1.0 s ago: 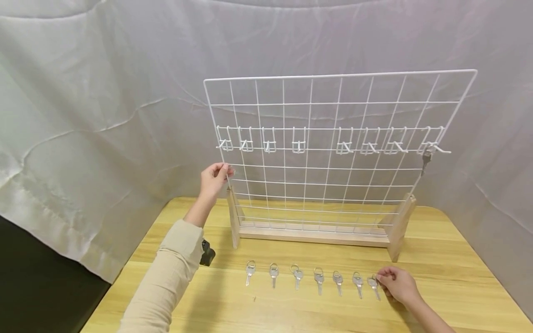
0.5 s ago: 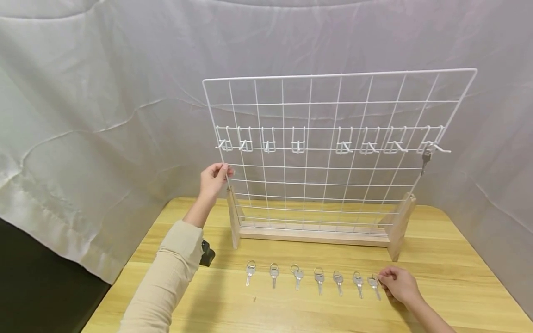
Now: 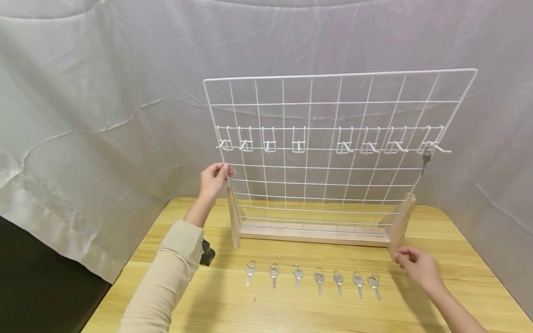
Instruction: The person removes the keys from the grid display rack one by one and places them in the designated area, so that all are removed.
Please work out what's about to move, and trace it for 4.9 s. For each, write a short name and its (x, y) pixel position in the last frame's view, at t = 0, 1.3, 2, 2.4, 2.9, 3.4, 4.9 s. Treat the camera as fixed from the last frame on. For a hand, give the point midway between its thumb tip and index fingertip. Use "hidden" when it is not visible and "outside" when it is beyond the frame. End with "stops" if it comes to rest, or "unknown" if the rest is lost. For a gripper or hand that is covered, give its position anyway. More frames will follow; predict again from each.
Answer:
silver key with ring: (426, 158) (426, 158) (431, 158) (432, 158) (434, 162) (441, 166) (411, 232)
right hand: (397, 254) (436, 157) (437, 153) (437, 153) (442, 155) (450, 158) (419, 228)

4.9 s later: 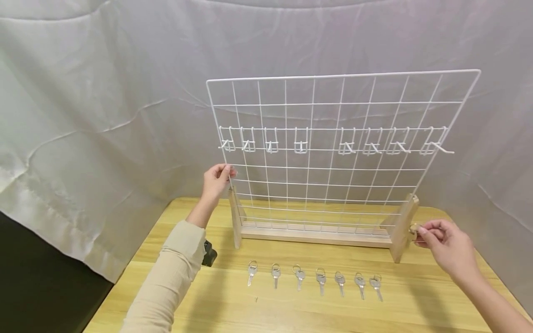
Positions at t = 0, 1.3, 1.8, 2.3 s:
silver key with ring: (413, 233) (401, 288) (397, 288) (395, 286)
right hand: (421, 229) (407, 281) (401, 278) (400, 278)

